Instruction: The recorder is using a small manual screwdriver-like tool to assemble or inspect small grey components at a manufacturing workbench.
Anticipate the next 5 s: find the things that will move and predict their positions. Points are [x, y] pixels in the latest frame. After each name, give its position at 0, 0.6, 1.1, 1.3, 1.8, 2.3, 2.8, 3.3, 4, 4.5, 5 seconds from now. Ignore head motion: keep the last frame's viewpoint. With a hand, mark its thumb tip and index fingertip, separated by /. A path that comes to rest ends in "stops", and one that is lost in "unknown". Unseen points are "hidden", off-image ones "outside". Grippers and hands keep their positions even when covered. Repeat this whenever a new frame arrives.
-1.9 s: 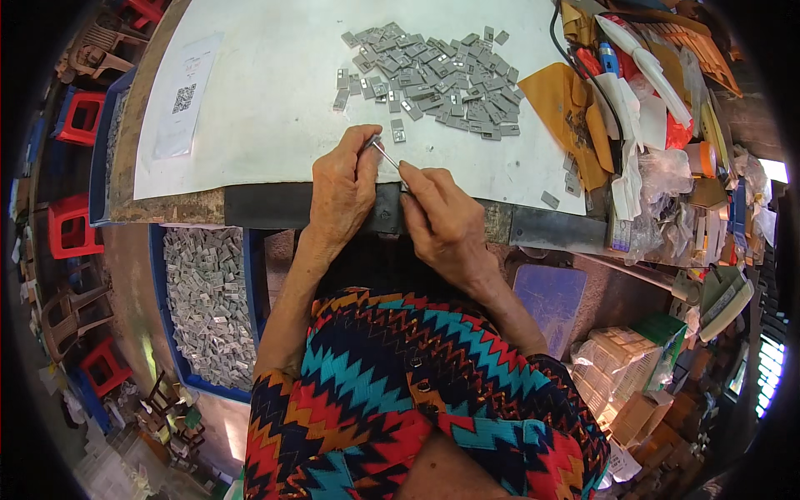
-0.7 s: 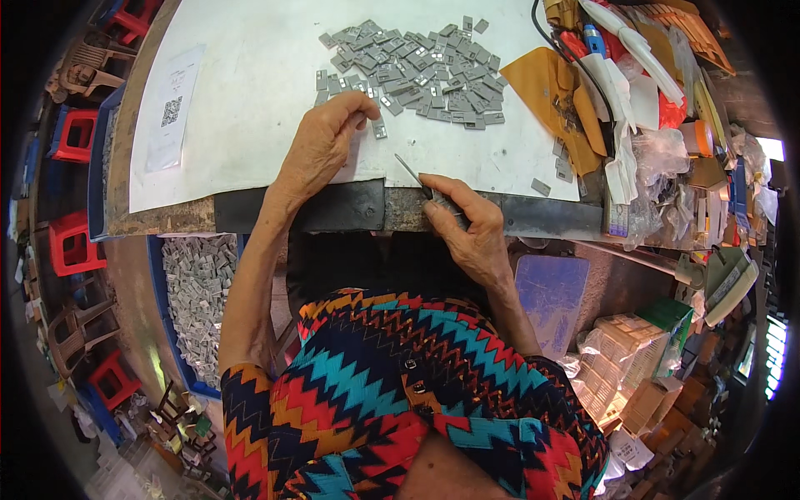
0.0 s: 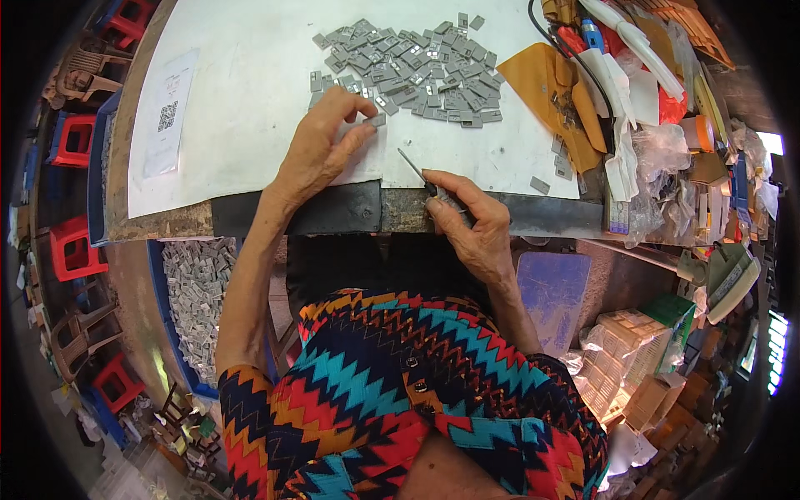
small screwdriver with wrapped handle: [432, 190] [424, 187] [418, 187] [418, 188] [409, 186] [396, 188] [395, 192] [395, 193] [397, 210] [399, 209] [417, 187]
small grey rectangular component: [375, 121] [374, 143] [381, 148] [382, 149] [376, 144] [374, 145] hidden hidden hidden hidden hidden
small grey rectangular component: [316, 99] [316, 99] [316, 99] [316, 99] [316, 99] [316, 99] [316, 99] [316, 99] [319, 103] [322, 106] [361, 140]
left hand: [367, 134]/[371, 120] [374, 145]/[389, 138] [382, 152]/[394, 146] [380, 154]/[392, 148] [373, 155]/[378, 139] [366, 162]/[374, 137] [360, 161]/[366, 140] [281, 95]/[289, 102] [326, 99]/[307, 109] [313, 94]/[309, 111] [352, 140]/[344, 143]
right hand: [432, 209]/[429, 181] [423, 202]/[418, 172] [417, 202]/[411, 171] [420, 203]/[413, 172] [408, 207]/[404, 174] [396, 211]/[393, 175] [392, 210]/[388, 173] [395, 215]/[388, 177] [397, 229]/[386, 193] [401, 229]/[391, 196] [414, 203]/[409, 169]

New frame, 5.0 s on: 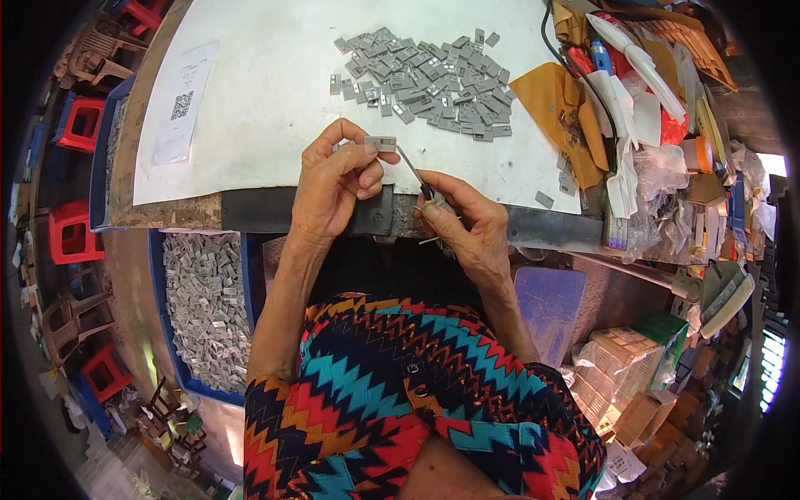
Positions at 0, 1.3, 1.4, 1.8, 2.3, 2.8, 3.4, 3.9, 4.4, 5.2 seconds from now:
small screwdriver with wrapped handle: [429, 194] [415, 194] [416, 195] [415, 195] [408, 200] [381, 207] [391, 225] [404, 236] [392, 246] [437, 277]
small grey rectangular component: [380, 144] [383, 151] [383, 152] [381, 155] [382, 157] [348, 171] hidden hidden hidden hidden
pile of small grey components: [431, 82] [431, 82] [431, 82] [431, 82] [431, 82] [431, 82] [431, 82] [431, 82] [440, 84] [443, 96]
left hand: [369, 144]/[361, 146] [382, 158]/[389, 146] [382, 158]/[390, 148] [383, 162]/[386, 153] [379, 168]/[381, 156] [343, 182]/[347, 167] [179, 296]/[174, 290] [340, 67]/[342, 49] [392, 63]/[397, 41] [420, 157]/[429, 135]
right hand: [426, 209]/[422, 176] [415, 212]/[410, 174] [415, 212]/[408, 176] [412, 214]/[406, 178] [406, 222]/[406, 180] [390, 221]/[382, 186] [391, 245]/[381, 211] [405, 256]/[397, 222] [393, 265]/[384, 233] [447, 301]/[417, 270]

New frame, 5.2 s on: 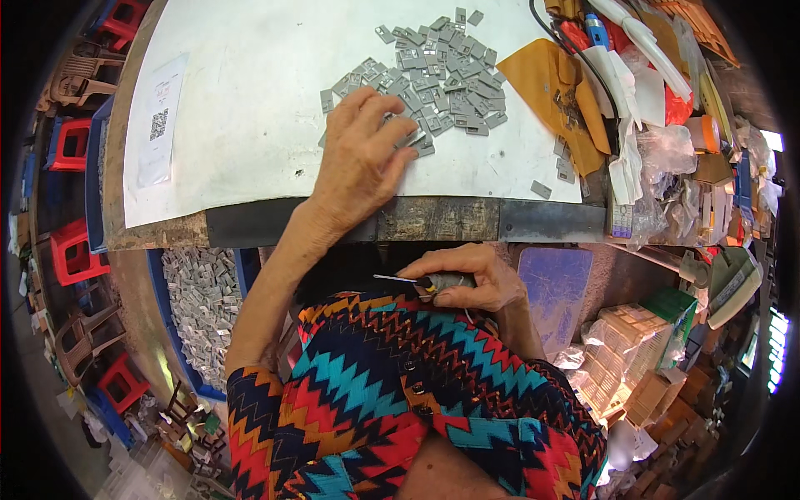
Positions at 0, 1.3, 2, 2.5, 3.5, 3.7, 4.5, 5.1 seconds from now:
small screwdriver with wrapped handle: [426, 282] [438, 220] [424, 222] [417, 201] [409, 221] [407, 217] [413, 216] [422, 231]
small grey rectangular component: hidden [408, 203] [387, 186] [372, 174] [366, 177] [372, 174] [380, 171] hidden
left hand: [403, 154]/[410, 130] [395, 199]/[411, 188] [403, 235]/[416, 236] [363, 169]/[380, 168] [368, 186]/[369, 172] [371, 187]/[374, 168] [374, 183]/[382, 163] [359, 121]/[363, 106]
right hand: [437, 307]/[406, 276] [431, 248]/[426, 202] [431, 241]/[404, 200] [430, 212]/[401, 173] [413, 237]/[404, 201] [415, 235]/[406, 202] [415, 229]/[403, 196] [424, 249]/[414, 216]

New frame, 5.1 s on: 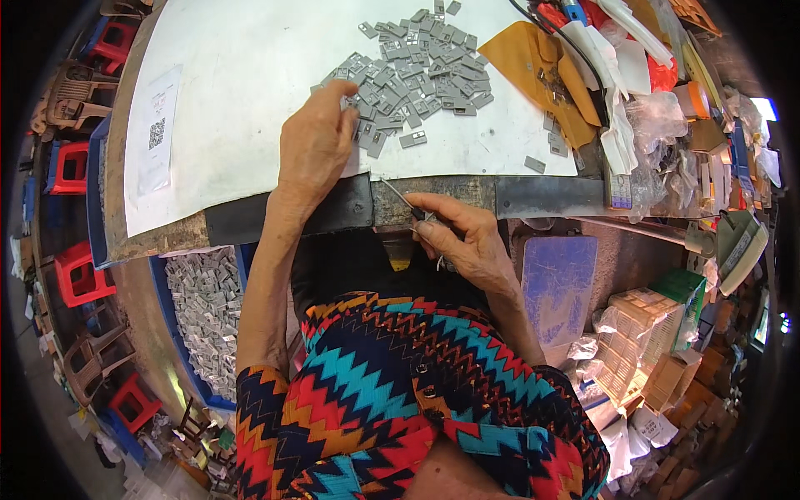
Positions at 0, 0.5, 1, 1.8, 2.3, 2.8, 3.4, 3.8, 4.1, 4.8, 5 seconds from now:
small screwdriver with wrapped handle: [418, 214] [420, 213] [419, 211] [425, 205] [423, 205] [421, 212] [428, 201] [436, 212] [438, 214] [443, 203] [441, 201]
small grey rectangular component: hidden hidden [346, 111] [385, 161] [385, 163] [390, 170] hidden hidden hidden hidden hidden
small grey rectangular component: hidden hidden hidden hidden hidden hidden hidden hidden hidden [376, 125] [392, 159]
left hand: [348, 113]/[350, 99] [358, 117]/[356, 109] [358, 113]/[349, 106] [381, 163]/[386, 160] [385, 170]/[385, 160] [377, 189]/[388, 162] [375, 152]/[385, 132] [394, 115]/[395, 108] [390, 127]/[392, 114] [368, 109]/[367, 112] [379, 148]/[396, 145]
right hand: [421, 231]/[408, 200] [421, 228]/[408, 200] [421, 226]/[407, 198] [426, 222]/[416, 188] [424, 223]/[414, 190] [419, 225]/[413, 189] [429, 215]/[415, 180] [437, 225]/[425, 197] [436, 227]/[426, 199] [442, 219]/[432, 187] [440, 218]/[430, 188]

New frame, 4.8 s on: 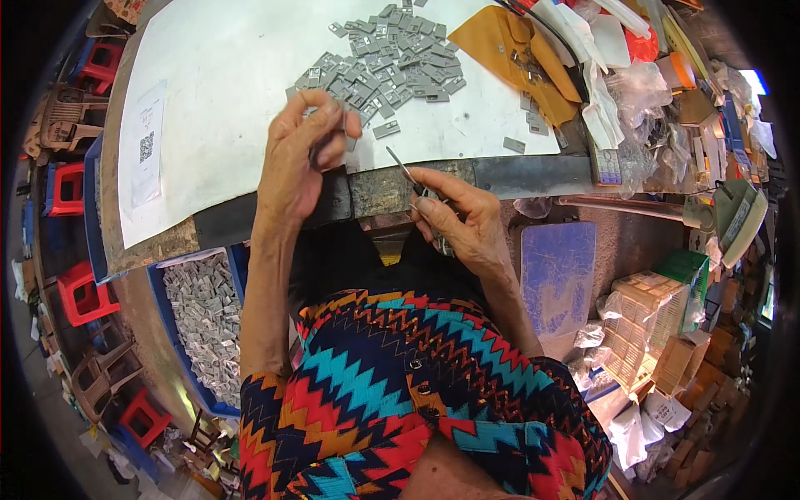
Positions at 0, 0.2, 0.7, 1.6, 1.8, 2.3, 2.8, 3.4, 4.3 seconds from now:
small screwdriver with wrapped handle: [419, 189] [416, 187] [405, 199] [403, 204] [401, 205] [396, 199] [370, 229] [391, 231] [398, 223]
small grey rectangular component: [344, 117] [363, 150] [366, 161] [371, 160] hidden hidden hidden hidden hidden
left hand: [334, 103]/[335, 106] [349, 139]/[366, 135] [365, 165]/[373, 153] [363, 181]/[366, 153] [362, 175]/[369, 154] [353, 174]/[358, 155] [191, 327]/[191, 320] [287, 150]/[283, 140] [316, 132]/[312, 113]
right hand: [419, 205]/[407, 174] [416, 204]/[404, 175] [404, 213]/[394, 179] [403, 221]/[399, 180] [397, 222]/[395, 178] [391, 216]/[380, 185] [374, 245]/[362, 215] [392, 245]/[378, 214] [400, 236]/[389, 204]

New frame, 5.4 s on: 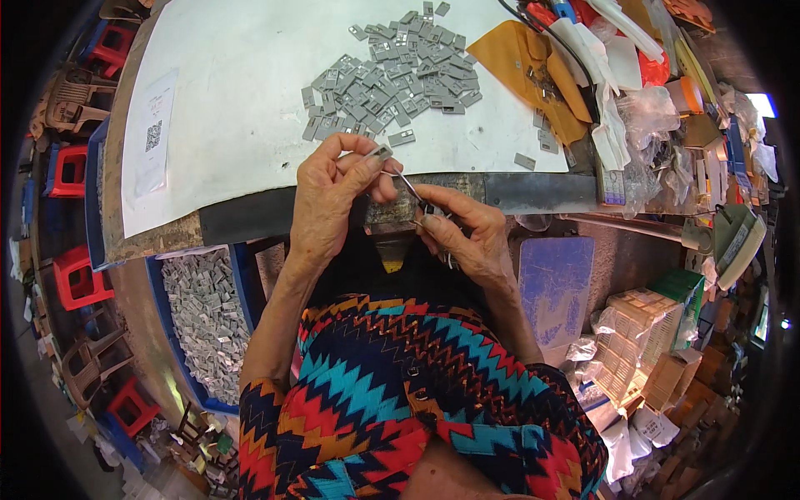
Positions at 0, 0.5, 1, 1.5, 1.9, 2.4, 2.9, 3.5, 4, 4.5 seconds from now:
small screwdriver with wrapped handle: [424, 206] [420, 206] [417, 208] [414, 215] [408, 208] [429, 223] [440, 222] [449, 211] [415, 212] [413, 216]
small grey rectangular component: [379, 154] [383, 165] [379, 167] [388, 178] [379, 170] hidden hidden hidden hidden hidden
small grey rectangular component: [401, 137] [401, 137] [401, 137] [401, 137] [401, 137] [401, 137] [404, 138] [397, 139] [382, 174] [379, 174]
left hand: [379, 159]/[381, 146] [384, 169]/[392, 159] [382, 178]/[382, 164] [378, 195]/[388, 174] [370, 186]/[377, 168] [388, 134]/[392, 134] [400, 144]/[394, 137] [397, 146]/[388, 139] [378, 178]/[382, 171] [375, 186]/[376, 169]
right hand: [424, 221]/[412, 190] [419, 220]/[408, 189] [417, 224]/[409, 191] [418, 230]/[407, 195] [407, 222]/[392, 189] [429, 236]/[416, 207] [439, 235]/[428, 209] [448, 224]/[437, 194] [415, 231]/[407, 191] [410, 233]/[406, 192]

